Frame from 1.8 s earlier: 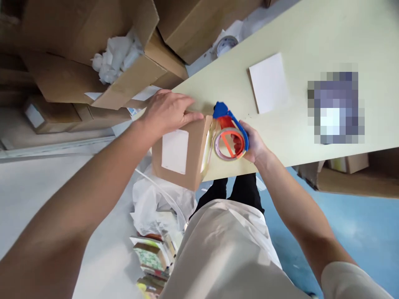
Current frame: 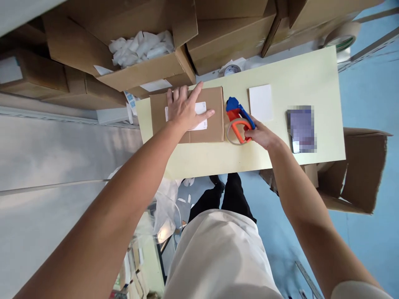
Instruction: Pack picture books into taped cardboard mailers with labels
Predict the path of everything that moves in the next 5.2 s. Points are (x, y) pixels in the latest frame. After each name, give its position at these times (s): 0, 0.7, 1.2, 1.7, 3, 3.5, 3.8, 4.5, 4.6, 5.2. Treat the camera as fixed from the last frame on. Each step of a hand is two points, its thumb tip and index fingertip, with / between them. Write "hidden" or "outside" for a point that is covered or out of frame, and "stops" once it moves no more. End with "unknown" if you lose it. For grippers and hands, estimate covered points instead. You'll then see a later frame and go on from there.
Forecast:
small brown cardboard mailer box: (187, 115) (195, 126) (197, 123) (189, 121) (189, 123) (199, 130) (198, 131) (204, 134) (208, 140) (209, 138)
blue and orange tape dispenser: (239, 122) (230, 112) (234, 176) (235, 114) (267, 142) hidden hidden hidden hidden hidden
left hand: (210, 117)/(201, 83) (200, 117)/(191, 88) (201, 113)/(191, 85) (203, 121)/(188, 96) (187, 135)/(169, 117) (186, 144)/(170, 127) (174, 154)/(154, 141) (165, 160)/(166, 150) (162, 155)/(166, 153) (167, 152)/(162, 139)
right hand: (247, 138)/(242, 120) (235, 121)/(228, 108) (242, 190)/(237, 165) (243, 120)/(236, 108) (306, 161)/(291, 112) unknown

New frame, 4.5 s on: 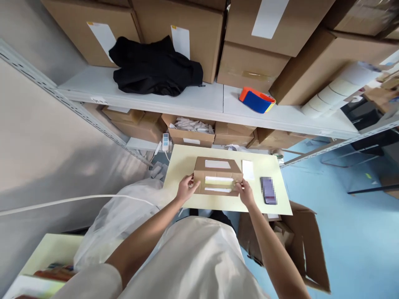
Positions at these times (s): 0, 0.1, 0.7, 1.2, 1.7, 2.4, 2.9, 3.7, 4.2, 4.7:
white adhesive label: (248, 170) (248, 170) (248, 170) (248, 170) (248, 170) (250, 164) (249, 153) (243, 160) (247, 148) (245, 162)
left hand: (199, 183)/(197, 178) (200, 178)/(199, 179) (201, 178)/(199, 170) (214, 169)/(211, 159) (245, 163)/(244, 160) (251, 170)/(252, 166) (252, 152)/(253, 146) (250, 157)/(248, 159) (252, 140)/(248, 142) (239, 170)/(235, 171)
right hand: (237, 183)/(236, 178) (242, 179)/(240, 177) (238, 181)/(241, 175) (249, 177)/(247, 173) (249, 177)/(245, 171) (256, 170)/(250, 171) (253, 161)/(250, 166) (252, 162)/(248, 161) (253, 160)/(259, 154) (251, 170)/(266, 158)

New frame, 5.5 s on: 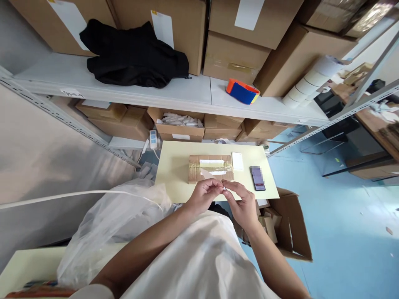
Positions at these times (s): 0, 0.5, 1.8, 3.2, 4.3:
white adhesive label: (211, 178) (205, 182) (232, 168) (225, 171) (213, 164)
left hand: (224, 188)/(223, 191) (218, 189)/(219, 196) (179, 122)/(176, 116) (209, 175)/(208, 178) (208, 176)/(209, 165)
right hand: (225, 193)/(221, 186) (219, 194)/(213, 190) (241, 177)/(241, 179) (235, 167)/(232, 170) (214, 177)/(215, 163)

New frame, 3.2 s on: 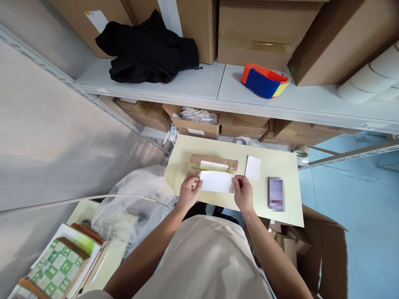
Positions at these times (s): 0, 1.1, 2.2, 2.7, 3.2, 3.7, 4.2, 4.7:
small brown cardboard mailer box: (213, 168) (213, 168) (214, 171) (223, 176) (310, 246) (331, 278) (305, 264) (305, 264)
white adhesive label: (217, 182) (215, 172) (221, 171) (224, 173) (294, 236) (324, 268) (313, 268) (313, 268)
left hand: (202, 181)/(202, 183) (205, 180)/(210, 168) (202, 161)/(195, 155) (205, 163)/(203, 159) (320, 238)/(311, 211) (339, 272)/(340, 247) (231, 203)/(231, 197) (159, 209)/(162, 205)
right hand: (234, 179)/(233, 180) (211, 183)/(216, 167) (236, 178)/(236, 175) (253, 196)/(251, 187) outside outside (271, 222)/(270, 211) (180, 198)/(176, 192)

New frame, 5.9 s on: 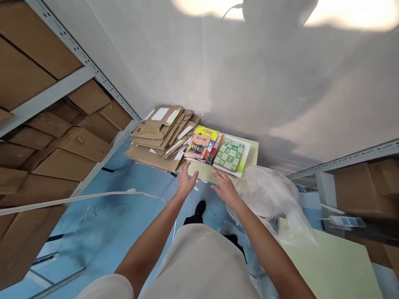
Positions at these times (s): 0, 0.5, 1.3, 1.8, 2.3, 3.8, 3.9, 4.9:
small pink picture book: (198, 147) (198, 147) (263, 209) outside outside outside outside outside
left hand: (197, 173)/(191, 163) (194, 166)/(189, 156) (246, 204)/(246, 203) outside outside outside outside outside
right hand: (213, 186)/(212, 174) (199, 162)/(196, 154) (266, 228)/(285, 223) outside outside outside outside outside

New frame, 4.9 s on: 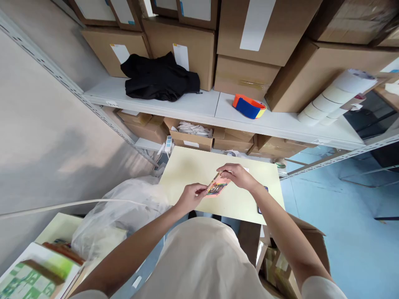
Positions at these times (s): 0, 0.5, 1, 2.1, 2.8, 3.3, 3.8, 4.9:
blue and orange tape dispenser: (249, 107) (249, 107) (249, 107) (249, 107) (249, 107) (249, 107) (252, 105) (235, 192)
small pink picture book: (218, 184) (217, 188) (214, 187) (181, 157) stops
left hand: (209, 192)/(210, 190) (206, 194)/(208, 189) (204, 196)/(207, 187) (174, 164)/(176, 159) (201, 169)/(203, 166) (249, 122)/(246, 118) (256, 112)/(250, 106) (234, 201)/(231, 192)
right hand: (222, 173)/(217, 173) (227, 192)/(225, 189) (222, 191)/(223, 190) (186, 160)/(186, 159) (221, 176)/(222, 177) (267, 116)/(267, 115) (261, 113)/(264, 107) (237, 201)/(242, 194)

